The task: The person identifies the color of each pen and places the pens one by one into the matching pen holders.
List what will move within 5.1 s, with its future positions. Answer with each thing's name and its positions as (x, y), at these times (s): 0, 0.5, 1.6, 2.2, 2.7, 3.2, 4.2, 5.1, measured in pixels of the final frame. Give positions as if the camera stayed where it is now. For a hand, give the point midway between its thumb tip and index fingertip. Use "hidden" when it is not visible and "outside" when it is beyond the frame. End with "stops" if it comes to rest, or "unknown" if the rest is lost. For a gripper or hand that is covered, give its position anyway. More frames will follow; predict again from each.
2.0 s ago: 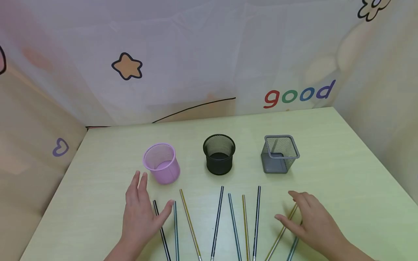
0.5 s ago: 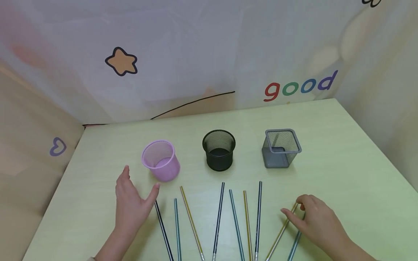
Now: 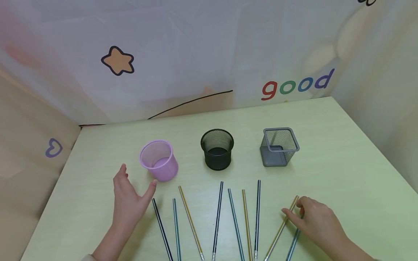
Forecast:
yellow pencil: (281, 229) (281, 229) (282, 229) (285, 228) (289, 228) stops
left hand: (146, 171) (149, 168) (157, 161) (158, 158) (159, 156) stops

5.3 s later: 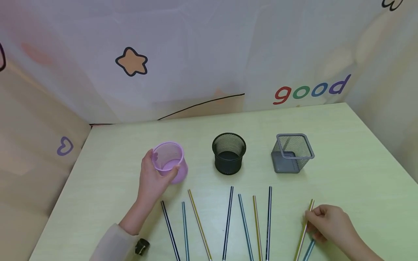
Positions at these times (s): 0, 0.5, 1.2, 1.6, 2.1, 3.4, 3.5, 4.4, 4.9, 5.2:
yellow pencil: (303, 235) (302, 230) (303, 228) (301, 227) (299, 222) (263, 203) (260, 202) (249, 188) (239, 182) (231, 176)
right hand: (302, 212) (301, 207) (300, 206) (296, 205) (295, 198) (269, 183) (267, 182) (255, 172) (246, 167) (238, 162)

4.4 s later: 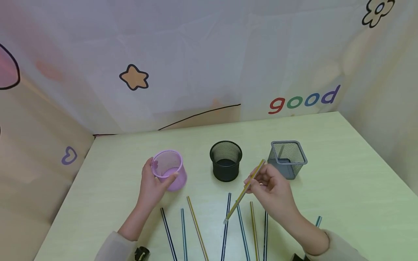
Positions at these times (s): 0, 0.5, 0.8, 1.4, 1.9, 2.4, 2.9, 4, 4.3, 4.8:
yellow pencil: (244, 192) (235, 186) (228, 181) (220, 177) (213, 169) (206, 164) (196, 157) (190, 161) (184, 164) (180, 166)
right hand: (250, 177) (241, 172) (234, 167) (227, 164) (220, 158) (212, 153) (204, 148) (198, 156) (195, 157) (192, 159)

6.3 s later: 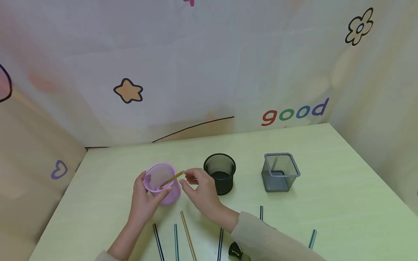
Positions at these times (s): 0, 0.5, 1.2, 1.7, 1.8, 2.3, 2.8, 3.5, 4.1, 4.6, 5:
right hand: (187, 176) (201, 180) (222, 187) (232, 194) (234, 198) (248, 212) (247, 222) stops

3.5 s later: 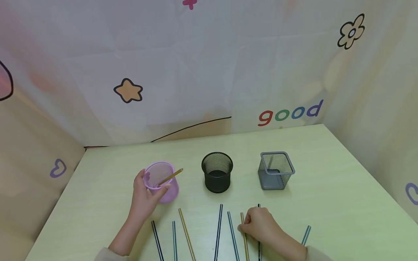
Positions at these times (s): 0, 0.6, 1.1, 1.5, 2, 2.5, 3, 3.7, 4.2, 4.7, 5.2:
yellow pencil: (246, 249) (247, 248) (247, 248) (248, 247) (250, 243) (250, 239) (249, 236) (249, 230) (245, 225) (237, 216) (226, 202)
right hand: (243, 222) (243, 221) (245, 222) (245, 221) (243, 218) (243, 215) (243, 212) (246, 205) (244, 200) (240, 190) (232, 184)

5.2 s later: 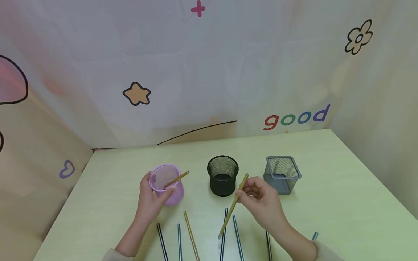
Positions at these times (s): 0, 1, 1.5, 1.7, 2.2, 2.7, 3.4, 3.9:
yellow pencil: (233, 206) (214, 192) (208, 182) (204, 181) (194, 184) (193, 184) (191, 181) (187, 181)
right hand: (238, 188) (223, 180) (219, 176) (214, 175) (204, 179) (204, 179) (201, 178) (196, 179)

